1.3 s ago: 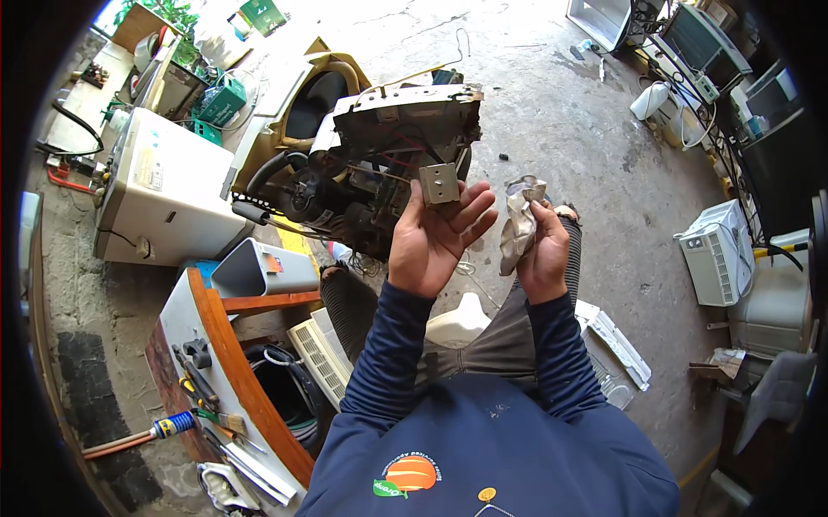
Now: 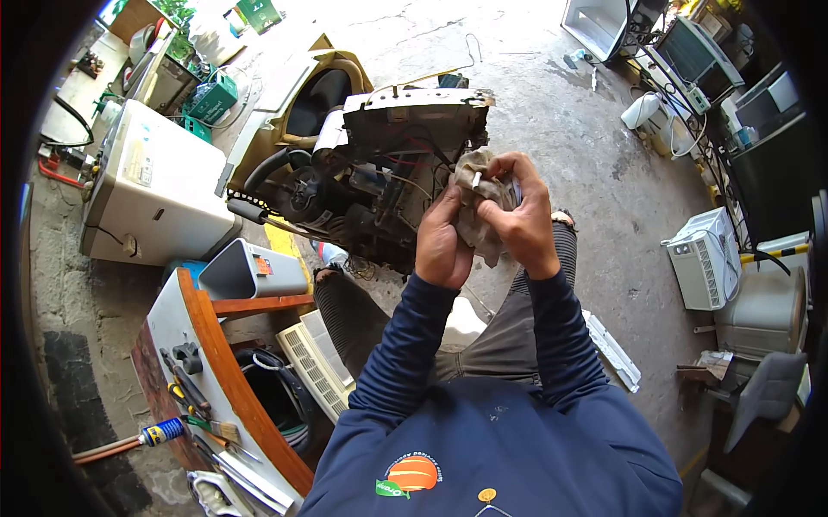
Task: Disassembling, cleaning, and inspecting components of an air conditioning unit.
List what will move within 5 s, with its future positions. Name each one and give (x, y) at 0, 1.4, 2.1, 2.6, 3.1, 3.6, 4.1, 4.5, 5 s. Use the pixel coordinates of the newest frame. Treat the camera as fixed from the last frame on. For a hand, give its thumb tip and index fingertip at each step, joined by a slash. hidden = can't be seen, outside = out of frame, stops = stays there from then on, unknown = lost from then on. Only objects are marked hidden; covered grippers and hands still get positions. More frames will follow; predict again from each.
dirty white rag: (481, 200) (535, 198) (451, 203) (519, 185) (460, 212) (507, 251) (467, 272) (356, 297) (196, 512)
small metal thermostat switch: (475, 181) (446, 184) (448, 191) (450, 196) (448, 209) (446, 220) hidden hidden hidden
left hand: (453, 187)/(475, 176) (415, 185)/(467, 188) (414, 190)/(445, 180) (429, 193)/(459, 189) (418, 195)/(446, 183) (421, 217)/(455, 210) (485, 311)/(491, 286) (367, 332)/(363, 313) (217, 498)/(199, 495)
right hand: (485, 201)/(490, 178) (557, 177)/(538, 162) (454, 183)/(447, 167) (514, 189)/(520, 170) (472, 205)/(457, 180) (524, 241)/(504, 235) (493, 267)/(487, 241) (516, 234)/(504, 230) (453, 269)/(450, 267)

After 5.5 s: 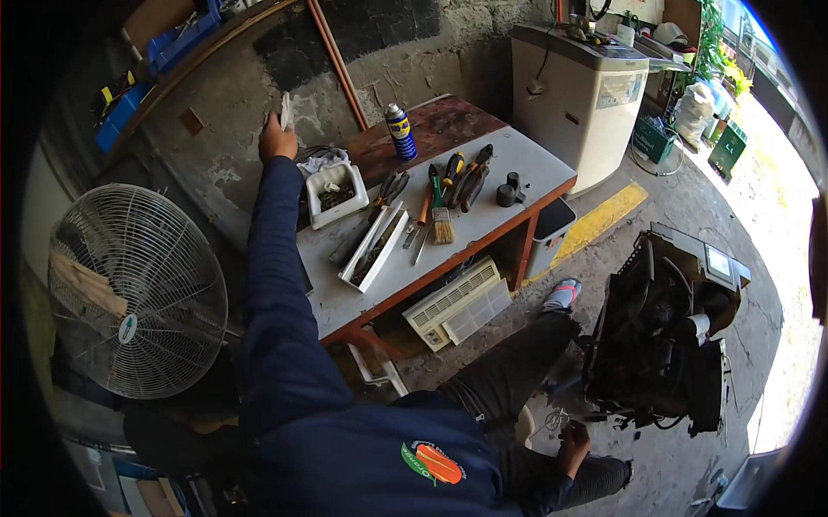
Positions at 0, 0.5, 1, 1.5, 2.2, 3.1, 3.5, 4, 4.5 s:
dirty white rag: (286, 112) (374, 143) (374, 143) (374, 143) (374, 143) hidden hidden hidden hidden
metal control box with capacitor and wires: (702, 377) (702, 377) (702, 377) (702, 377) (717, 412) hidden hidden hidden hidden
knotted white power cord: hidden hidden hidden hidden hidden (572, 460) (593, 481) (634, 495) hidden
left hand: (288, 126)/(278, 117) (349, 141)/(344, 108) (587, 273)/(595, 231) (510, 444)/(515, 442) (468, 329)/(471, 329) (557, 465)/(568, 463) (598, 486)/(592, 486) (644, 491)/(639, 489) unknown
right hand: (569, 428)/(570, 423) (567, 435)/(568, 432) (594, 432)/(602, 427) (711, 374)/(735, 368) (720, 428)/(737, 436) unknown

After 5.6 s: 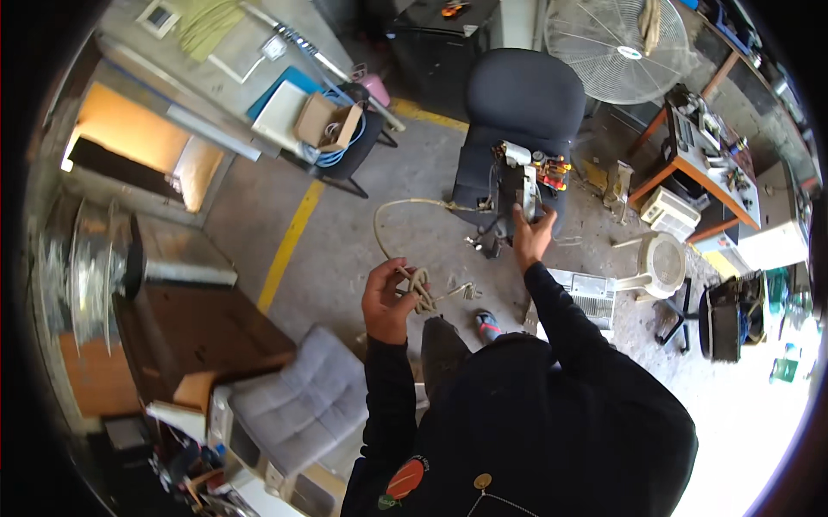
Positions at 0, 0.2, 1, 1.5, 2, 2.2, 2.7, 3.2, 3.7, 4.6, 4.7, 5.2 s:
metal control box with capacitor and wires: (517, 185) (496, 154) (472, 70) outside outside outside (443, 4) (434, 6) (434, 6) (434, 6) (434, 6) hidden
knotted white power cord: (417, 284) (385, 193) (310, 24) outside outside outside (415, 4) (413, 9) (413, 9) hidden hidden hidden
left hand: (414, 295)/(400, 258) (394, 232)/(393, 199) (312, 64)/(319, 50) outside (421, 16)/(425, 17) (428, 22)/(432, 22) (428, 32)/(433, 33) (419, 41)/(423, 41) (432, 30)/(438, 29) (572, 293)/(564, 311) (590, 284)/(585, 297) (507, 305)/(505, 301)
right hand: (518, 208)/(542, 208) (489, 172)/(514, 175) (464, 83)/(492, 76) outside outside outside (433, 7)/(450, 3) (439, 37)/(450, 35) (379, 237)/(381, 238) (407, 352)/(417, 365) (387, 379)/(384, 391) (525, 459)/(534, 459)

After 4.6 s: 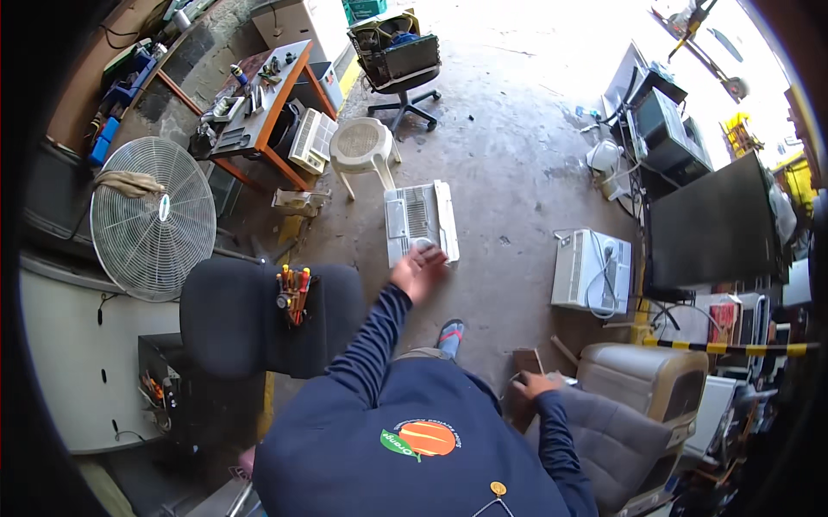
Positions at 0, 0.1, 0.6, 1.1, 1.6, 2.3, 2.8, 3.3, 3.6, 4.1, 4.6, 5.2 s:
left hand: (411, 245)/(431, 249) (397, 225)/(412, 227) (438, 299)/(435, 302) (426, 213)/(423, 214) (393, 134)/(388, 134) (346, 111)/(347, 111) (335, 101)/(334, 105) (330, 100)/(330, 99) (305, 166)/(306, 168) (311, 175)/(315, 177) (308, 181)/(314, 181) (370, 106)/(376, 109)
right hand: (514, 384)/(523, 369) (545, 389)/(558, 385) (581, 226)/(579, 217) (576, 173)/(572, 174) (517, 103)/(509, 99) (481, 123)/(481, 125) (449, 161)/(452, 167) (435, 162)/(438, 162) (398, 192)/(402, 189) (397, 262)/(400, 265) (430, 164)/(432, 165) (427, 107)/(424, 113)

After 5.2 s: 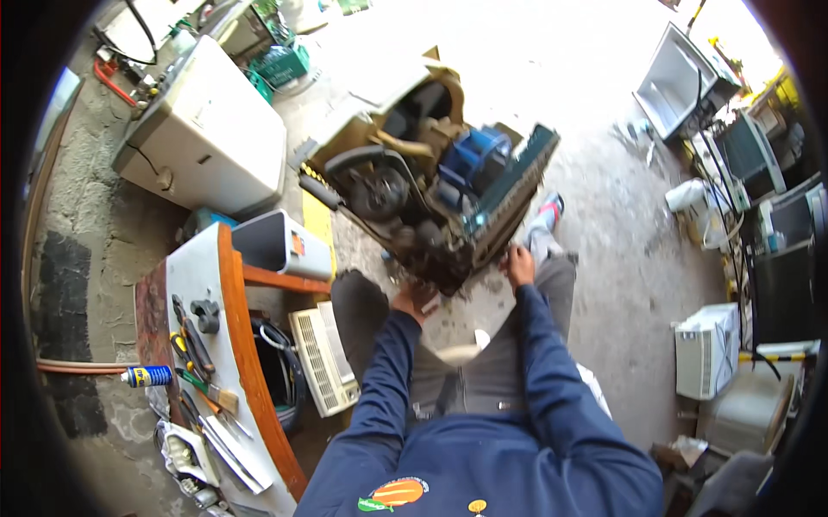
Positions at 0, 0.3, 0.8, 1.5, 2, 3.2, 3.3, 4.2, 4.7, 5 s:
opened air conditioner unit: (427, 174) (422, 171) (414, 169) (404, 157) (426, 153) (390, 155) (390, 142) stops
left hand: (409, 278)/(421, 277) (412, 285)/(415, 280) (410, 281)/(409, 276) (381, 272)/(375, 265) (403, 241)/(407, 237) (348, 224)/(354, 219) (337, 227)/(341, 222) (353, 175)/(345, 168) (355, 164)/(346, 160) (348, 159)/(341, 164)
right hand: (511, 244)/(506, 252) (505, 249)/(496, 259) (503, 238)/(494, 246) (494, 230)/(489, 238) (493, 241)/(487, 242) (457, 244)/(453, 252) (451, 255)/(449, 261) (462, 303)/(462, 292) (457, 299)/(459, 287) (458, 297)/(459, 286)

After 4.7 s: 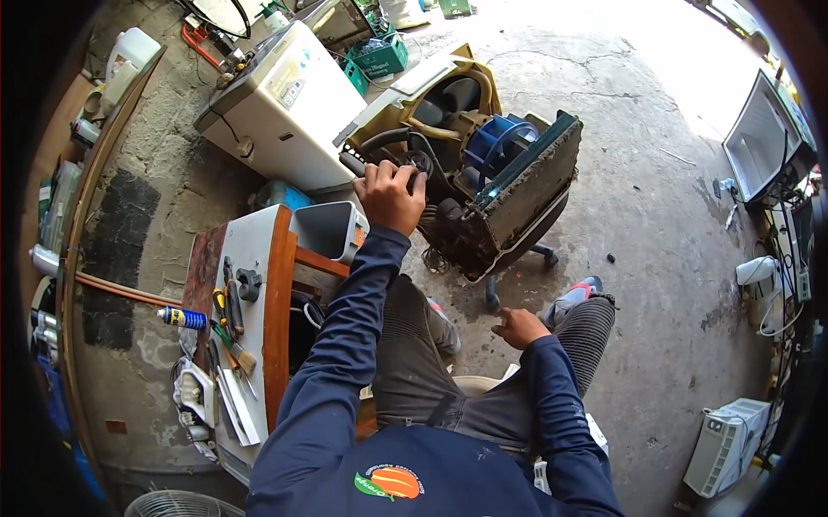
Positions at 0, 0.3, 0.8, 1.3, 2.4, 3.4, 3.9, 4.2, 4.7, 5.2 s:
black double-ring clip: hidden hidden (348, 153) (341, 252) (234, 425) (243, 427) (248, 427) hidden hidden hidden
left hand: (421, 178)/(413, 171) (416, 171)/(408, 174) (393, 151)/(389, 157) (314, 262)/(322, 260) (226, 428)/(230, 430) (233, 429)/(236, 430) (227, 429)/(232, 429) (240, 408)/(251, 419) (471, 353)/(475, 345) (443, 285)/(449, 282)
right hand: (497, 331)/(503, 319) (498, 329)/(504, 319) (499, 328)/(504, 317) (511, 329)/(514, 316) (521, 311)/(522, 301) (521, 313)/(522, 303) (520, 313)/(521, 303) (517, 323)/(524, 319) (507, 324)/(507, 313) (522, 294)/(522, 284)

